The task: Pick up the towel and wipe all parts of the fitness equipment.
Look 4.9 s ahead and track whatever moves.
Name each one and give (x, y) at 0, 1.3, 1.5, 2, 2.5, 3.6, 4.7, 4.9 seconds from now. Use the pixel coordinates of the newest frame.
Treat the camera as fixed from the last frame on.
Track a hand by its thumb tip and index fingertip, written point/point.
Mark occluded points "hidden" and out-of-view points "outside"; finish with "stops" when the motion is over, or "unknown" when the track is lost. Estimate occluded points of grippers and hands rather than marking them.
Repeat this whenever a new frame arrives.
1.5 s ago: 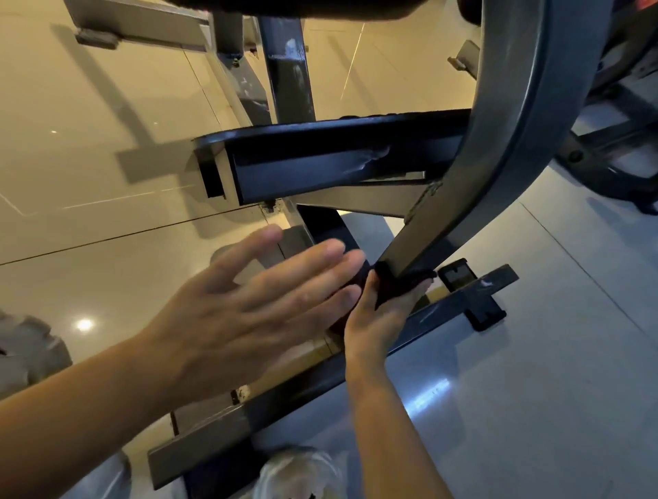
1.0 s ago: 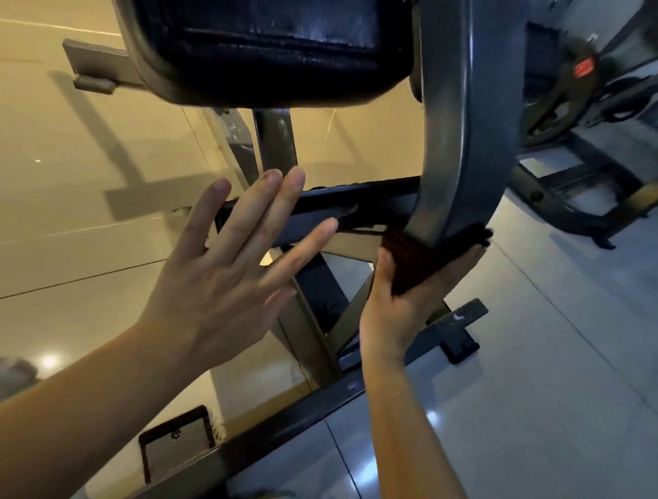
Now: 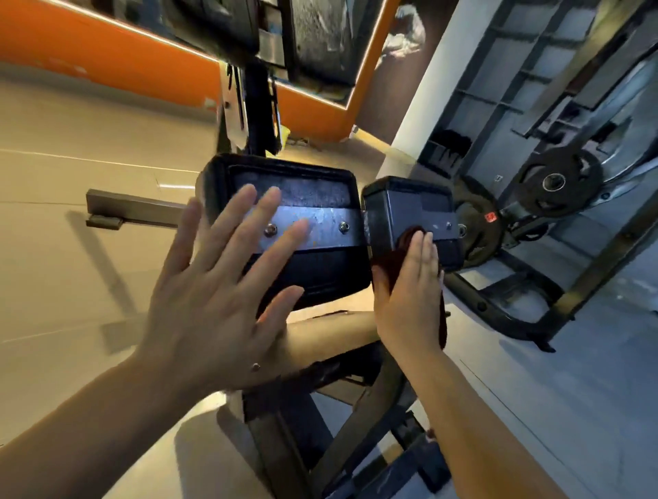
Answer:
dark red towel: (409, 262) (403, 215) (401, 206) (404, 201) (360, 199) (402, 215) (407, 287) (398, 219)
left hand: (293, 277)/(293, 213) (291, 179)/(312, 145) (282, 128)/(311, 122) (274, 120)/(313, 144) (259, 106)/(302, 120) (266, 114)/(304, 120) (305, 277)/(273, 171) (305, 286)/(272, 174)
right hand: (376, 262)/(420, 225) (375, 213)/(412, 189) (383, 203)/(410, 192) (391, 174)/(395, 193) (359, 178)/(364, 182) (440, 171)/(423, 179) (382, 285)/(437, 261) (373, 214)/(427, 197)

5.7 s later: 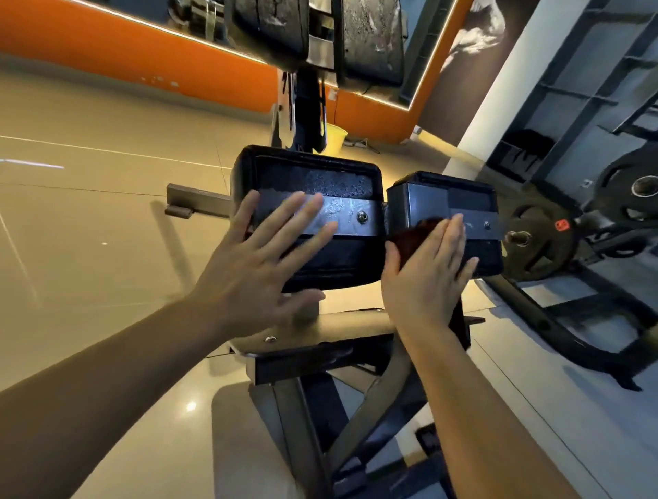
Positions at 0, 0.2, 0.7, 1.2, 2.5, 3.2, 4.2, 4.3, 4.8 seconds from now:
dark red towel: (416, 243) (411, 215) (418, 300) (419, 313) (381, 412) (348, 462) outside outside (355, 400)
left hand: (326, 286)/(331, 216) (326, 366)/(351, 324) (317, 376)/(314, 320) (328, 396)/(307, 326) outside/(269, 481) outside/(244, 486) outside outside (344, 374)/(339, 360)
right hand: (390, 240)/(449, 214) (391, 214)/(447, 188) (390, 296)/(449, 271) (391, 299)/(453, 270) (373, 396)/(438, 400) (327, 456)/(379, 459) outside outside (375, 399)/(384, 400)

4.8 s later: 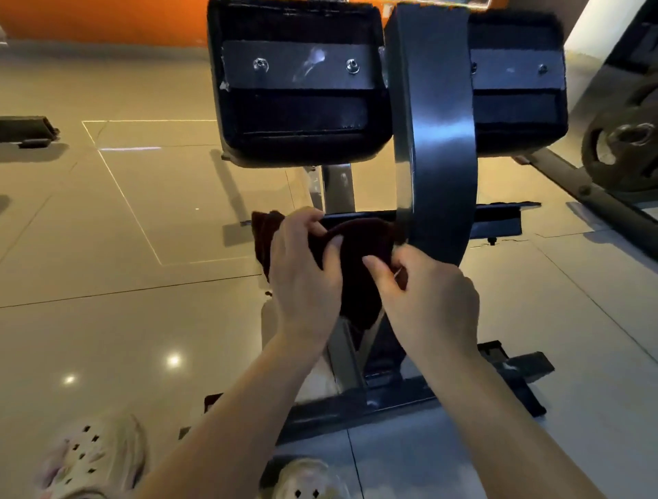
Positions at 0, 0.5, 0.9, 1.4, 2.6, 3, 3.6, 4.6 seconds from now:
dark red towel: (344, 259) (333, 253) (280, 257) (305, 250) (284, 246) (302, 248) (290, 255) (251, 259)
left hand: (335, 236)/(320, 213) (338, 270)/(365, 246) (310, 276)/(316, 239) (324, 264)/(357, 241) (280, 251)/(308, 234) (326, 259)/(368, 235) (330, 259)/(354, 233) (298, 258)/(281, 234)
right hand: (365, 258)/(381, 265) (392, 227)/(409, 190) (400, 228)/(416, 189) (402, 229)/(416, 189) (401, 228)/(417, 190) (402, 228)/(416, 188) (403, 227)/(416, 188) (289, 250)/(273, 208)

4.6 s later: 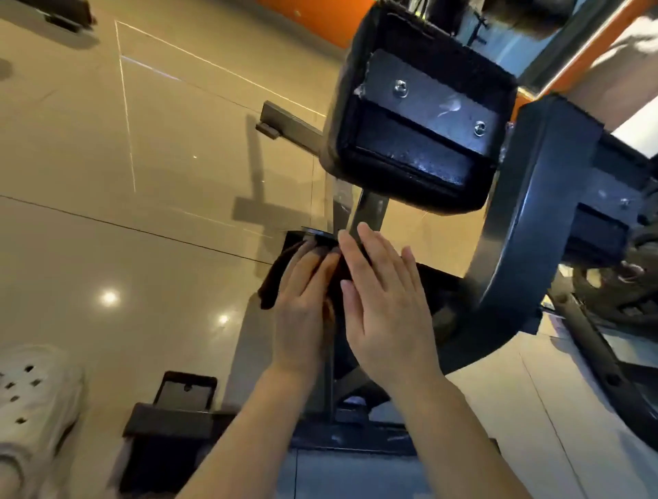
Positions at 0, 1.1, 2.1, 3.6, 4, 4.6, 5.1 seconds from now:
dark red towel: (293, 265) (288, 261) (305, 269) (335, 292) (333, 314) (430, 136) (448, 218)
left hand: (340, 284)/(332, 252) (287, 255)/(292, 241) (340, 277)/(338, 252) (370, 299)/(379, 272) (329, 302)/(334, 269) (409, 126)/(411, 42) (432, 202)/(434, 140)
right hand: (345, 277)/(346, 229) (320, 281)/(344, 222) (459, 302)/(459, 260) (450, 302)/(450, 263) (448, 306)/(448, 262) (516, 188)/(521, 141) (514, 202)/(529, 155)

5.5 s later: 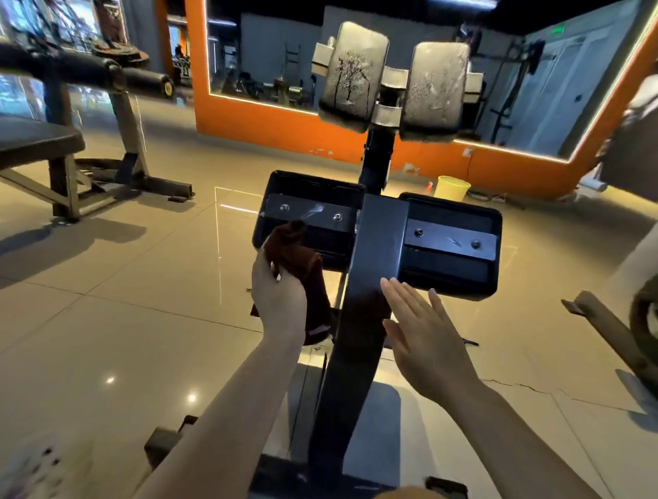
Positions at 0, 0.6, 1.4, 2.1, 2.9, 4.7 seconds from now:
dark red towel: (301, 273) (361, 260) (338, 357) (336, 359) (322, 368) (317, 370)
left hand: (285, 258)/(281, 234) (354, 259)/(355, 237) (334, 362)/(328, 336) (333, 349)/(332, 336) (327, 364)/(324, 346) (323, 352)/(325, 344)
right hand: (382, 314)/(380, 276) (373, 258)/(374, 232) (365, 259)/(373, 234) (331, 324)/(326, 299) (340, 412)/(330, 384) (335, 418)/(326, 392)

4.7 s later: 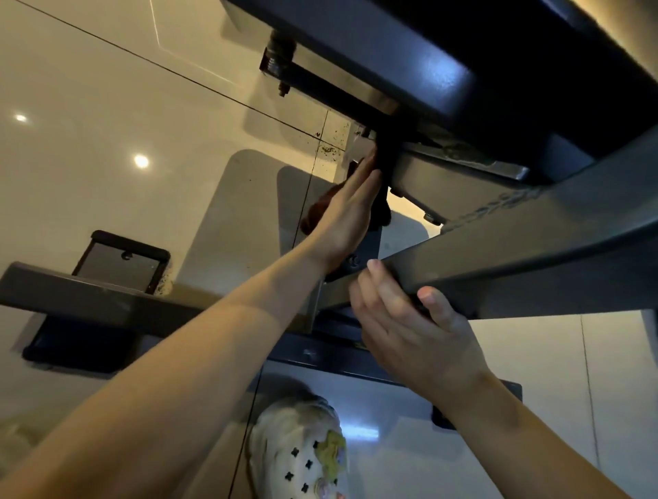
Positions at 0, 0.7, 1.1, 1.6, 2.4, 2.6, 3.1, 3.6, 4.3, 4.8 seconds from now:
dark red towel: (350, 204) (354, 172) (375, 179) (425, 236) (271, 348) (289, 344) (237, 332) (312, 348) (349, 367) (187, 327)
left hand: (373, 176)/(370, 155) (388, 159)/(378, 137) (384, 185)/(392, 150) (411, 251)/(446, 207) (329, 371)/(339, 335) (371, 391)/(356, 357) (254, 350)/(284, 307) (314, 383)/(320, 350) (192, 349)/(200, 330) (39, 374)/(50, 326)
right hand: (382, 299)/(376, 259) (376, 308)/(369, 268) (371, 299)/(370, 264) (377, 315)/(364, 277) (378, 367)/(370, 340) (395, 381)/(387, 358) (372, 385)/(358, 349) (370, 393)/(366, 348) (366, 401)/(367, 364) (186, 342)/(180, 310)

